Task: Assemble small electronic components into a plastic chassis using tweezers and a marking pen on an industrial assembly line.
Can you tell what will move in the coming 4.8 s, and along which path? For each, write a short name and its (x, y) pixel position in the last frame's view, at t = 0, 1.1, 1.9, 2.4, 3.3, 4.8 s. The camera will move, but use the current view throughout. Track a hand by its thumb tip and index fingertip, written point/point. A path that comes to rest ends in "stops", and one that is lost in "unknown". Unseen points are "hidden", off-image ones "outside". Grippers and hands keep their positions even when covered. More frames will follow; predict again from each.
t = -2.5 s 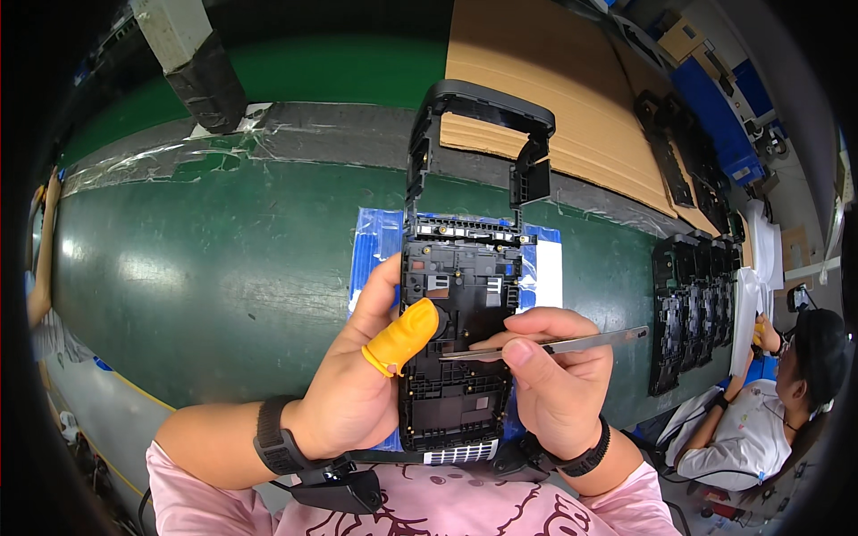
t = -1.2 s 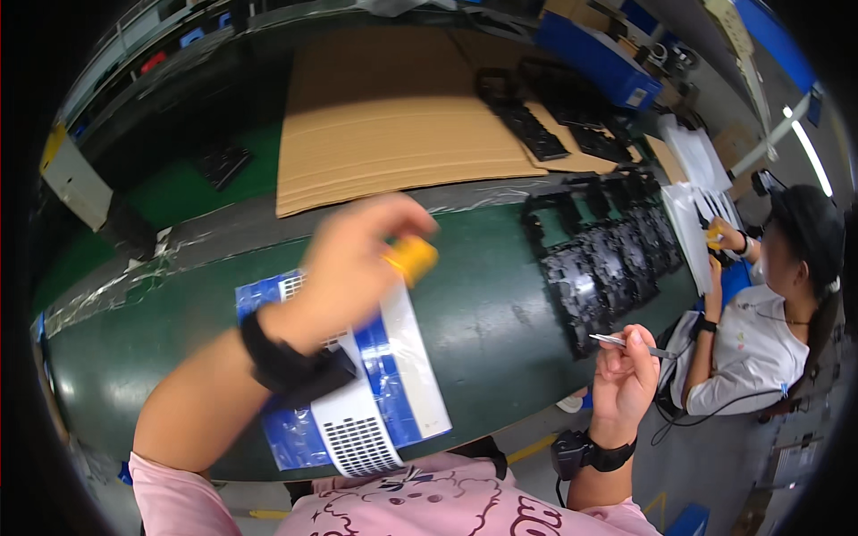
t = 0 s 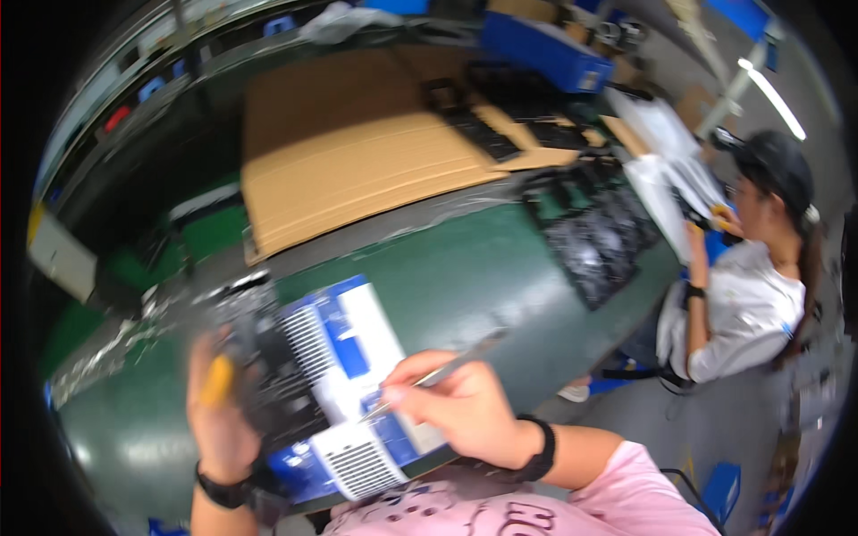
metal tweezers: (436, 375) (390, 340) (371, 337) (411, 323) (392, 315) (382, 318)
black plastic chassis: (206, 218) (206, 218) (206, 218) (206, 218) (79, 289) (76, 299)
black plastic chassis: (261, 342) (218, 328) (249, 331) (244, 337) (236, 347) (236, 347)
left hand: (221, 360)/(219, 327) (190, 355)/(192, 323) (217, 355)/(227, 326) (261, 351)/(217, 314) (96, 304)/(96, 299) (97, 322)/(88, 308)
right hand: (395, 393)/(389, 384) (349, 357)/(346, 347) (330, 358)/(321, 341) (391, 318)/(379, 296) (373, 317)/(369, 304) (369, 321)/(359, 312)

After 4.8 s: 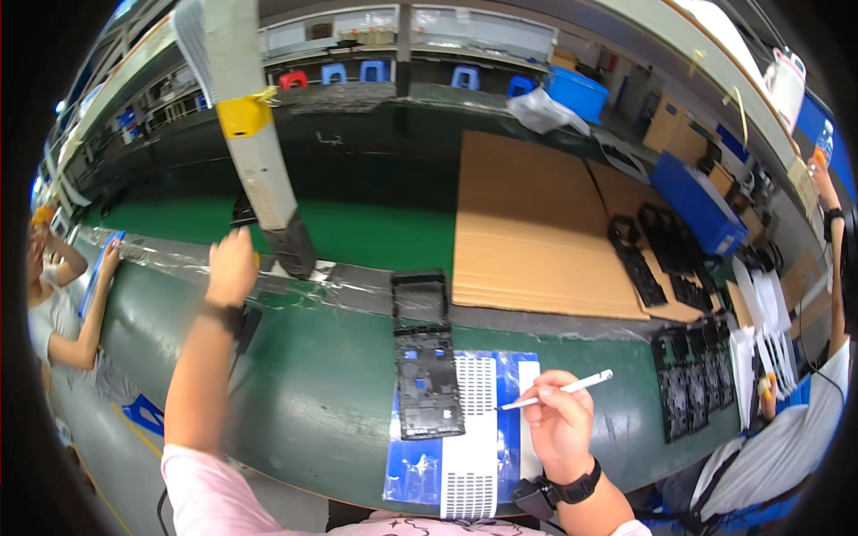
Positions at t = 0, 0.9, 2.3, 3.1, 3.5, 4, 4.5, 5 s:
metal tweezers: (556, 391) (541, 408) (529, 427) (544, 402) (541, 402) (514, 409) stops
black plastic chassis: (426, 359) (458, 370) (458, 368) (420, 354) (426, 353) (449, 376) stops
left hand: (249, 250)/(246, 232) (432, 365)/(442, 349) (456, 414)/(442, 360) (377, 336)/(399, 323) (389, 346)/(404, 326) (431, 378)/(444, 360) stops
right hand: (546, 390)/(541, 380) (531, 409)/(529, 394) (494, 434)/(494, 421) (520, 401)/(521, 389) (522, 405)/(521, 391) (497, 411)/(496, 394) (493, 411)/(492, 396) (492, 411)/(489, 396)

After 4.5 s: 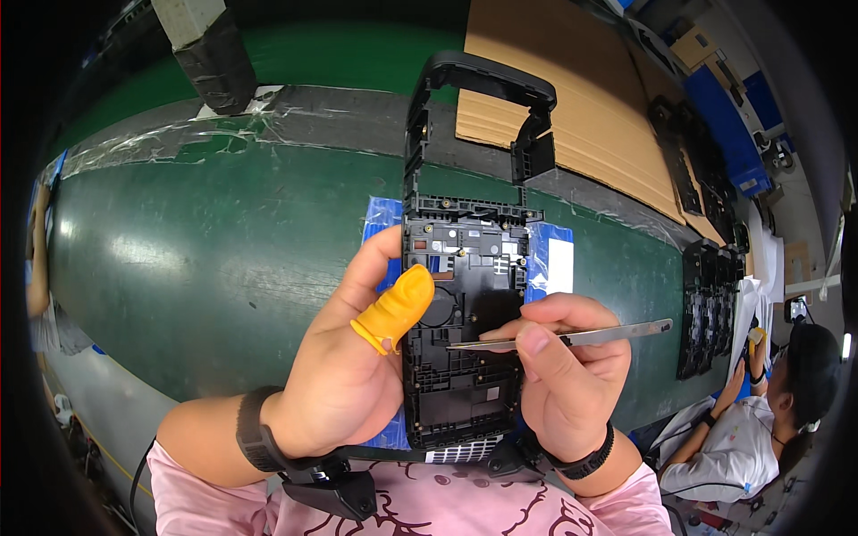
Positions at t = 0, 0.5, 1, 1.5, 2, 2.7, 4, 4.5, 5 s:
metal tweezers: (563, 339) (563, 337) (615, 320) hidden hidden (617, 409) hidden hidden (675, 377)
black plastic chassis: (466, 268) (470, 271) (490, 281) (591, 50) stops
black plastic chassis: (674, 161) (674, 161) (674, 161) (674, 161) (675, 161) (511, 172) (407, 214) (412, 215) (403, 219)
black plastic chassis: (693, 315) (693, 315) (693, 315) (693, 315) (693, 315) (693, 315) (693, 315) (670, 308) (641, 322)
black plastic chassis: (711, 310) (711, 310) (711, 310) (711, 310) (711, 310) (711, 310) (711, 310) (702, 323) (680, 328)
black plastic chassis: (725, 304) (725, 304) (725, 304) (725, 304) (725, 304) (725, 304) (725, 304) (720, 310) (696, 310)
left hand: (423, 274)/(445, 228) (426, 277)/(441, 227) (444, 320)/(438, 215) (569, 132)/(579, 100) (679, 168)/(662, 159) (458, 157)/(492, 128) (350, 191)/(396, 185) (357, 190)/(399, 187) (359, 193)/(397, 189)
right hand: (532, 335)/(530, 305) (529, 333)/(526, 304) (597, 313)/(598, 283) outside outside (602, 423)/(594, 419) (731, 358)/(732, 348) (692, 376)/(702, 353) (674, 383)/(689, 361)

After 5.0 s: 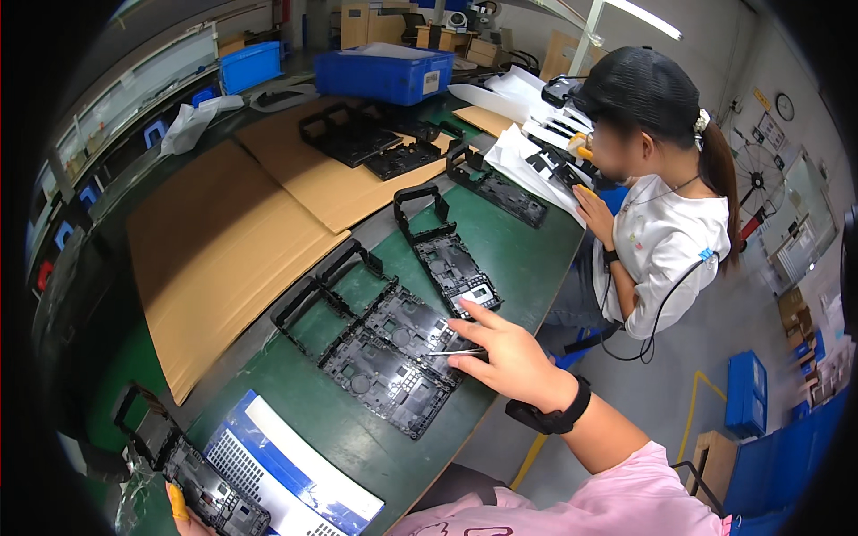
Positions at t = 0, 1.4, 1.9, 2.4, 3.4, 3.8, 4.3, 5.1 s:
metal tweezers: (456, 352) (281, 448) (258, 470) (244, 486) (250, 474) (267, 448) (266, 450) (232, 472)
black plastic chassis: (197, 476) (178, 477) (181, 479) (217, 467) (216, 460) (167, 476) (175, 473) (226, 466)
black plastic chassis: (369, 364) (351, 374) stops
black plastic chassis: (409, 322) (390, 324) stops
left hand: (175, 484)/(183, 466) (148, 494)/(152, 471) (160, 496)/(152, 468) (189, 486)/(185, 461) (239, 515)/(177, 456) (156, 502)/(137, 474) (152, 490)/(144, 467) (185, 490)/(193, 461)
right hand: (458, 359)/(456, 323) (269, 462)/(265, 458) (250, 474)/(245, 466) (243, 494)/(232, 482) (243, 481)/(234, 470) (257, 459)/(253, 453) (256, 454)/(250, 446) (227, 478)/(216, 465)

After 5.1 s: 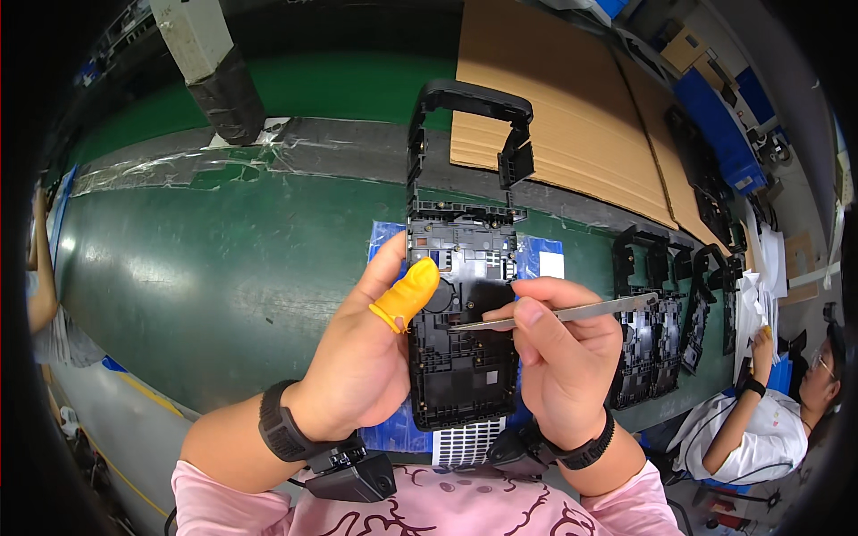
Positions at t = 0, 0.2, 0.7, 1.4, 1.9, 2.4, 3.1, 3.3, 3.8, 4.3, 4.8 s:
metal tweezers: (556, 315) (554, 315) (556, 307) (576, 321) (601, 280) (591, 265) (580, 256) (586, 272) (768, 355) (628, 405) (502, 497)
black plastic chassis: (463, 275) (460, 275) (459, 265) (330, 69) stops
black plastic chassis: (630, 328) (630, 328) (630, 328) (630, 328) (630, 328) (630, 328) (630, 328) (630, 328) (630, 328) (634, 327) (488, 293)
left hand: (425, 258)/(447, 232) (424, 258)/(447, 231) (447, 322)/(434, 223) (216, 298)/(207, 253) (147, 332)/(136, 326) (148, 340)/(145, 334) (148, 342)/(143, 332) (142, 348)/(136, 338) (136, 334)/(135, 327) (191, 312)/(193, 292) (493, 298)/(512, 252)
right hand: (529, 310)/(522, 282) (528, 311)/(521, 283) (528, 298)/(521, 272) (546, 316)/(541, 299) (591, 259)/(580, 254) (580, 248)/(571, 243) (566, 244)/(563, 241) (574, 256)/(573, 253) (777, 346)/(776, 317) (631, 415)/(638, 402) (533, 468)/(536, 448)

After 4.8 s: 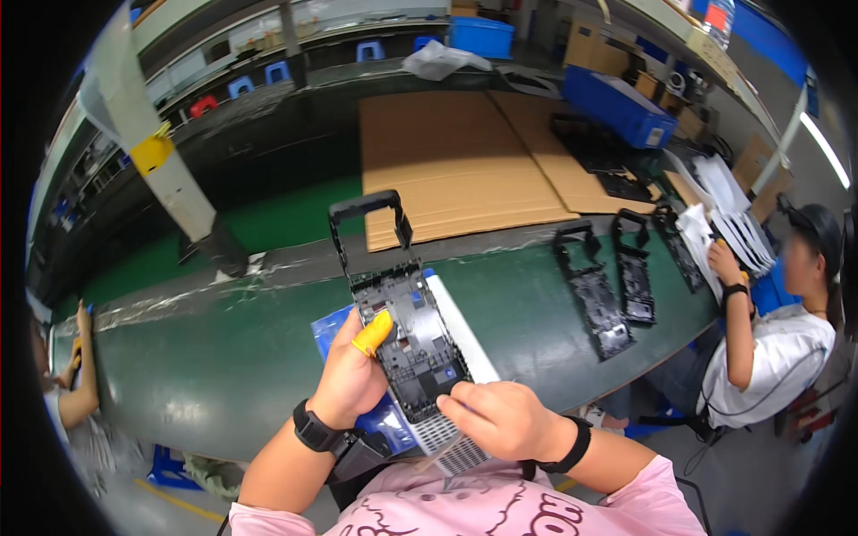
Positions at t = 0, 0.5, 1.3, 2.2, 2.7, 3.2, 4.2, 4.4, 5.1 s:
metal tweezers: (449, 445) (434, 327) (436, 309) (433, 327) (430, 327) (431, 324) (427, 325) (426, 326) (431, 321)
black plastic chassis: (399, 319) (313, 288) (319, 295) (376, 312) (373, 310) (370, 310) stops
left hand: (388, 316)/(397, 290) (289, 287)/(293, 267) (287, 295)/(298, 276) (343, 314)/(358, 300) (350, 319)/(358, 300) (375, 343)/(359, 299) (359, 333)/(356, 298) (363, 340)/(356, 297) (375, 351)/(363, 297)
right hand: (467, 420)/(455, 401) (413, 332)/(409, 337) (412, 321)/(412, 318) (413, 339)/(412, 325) stops

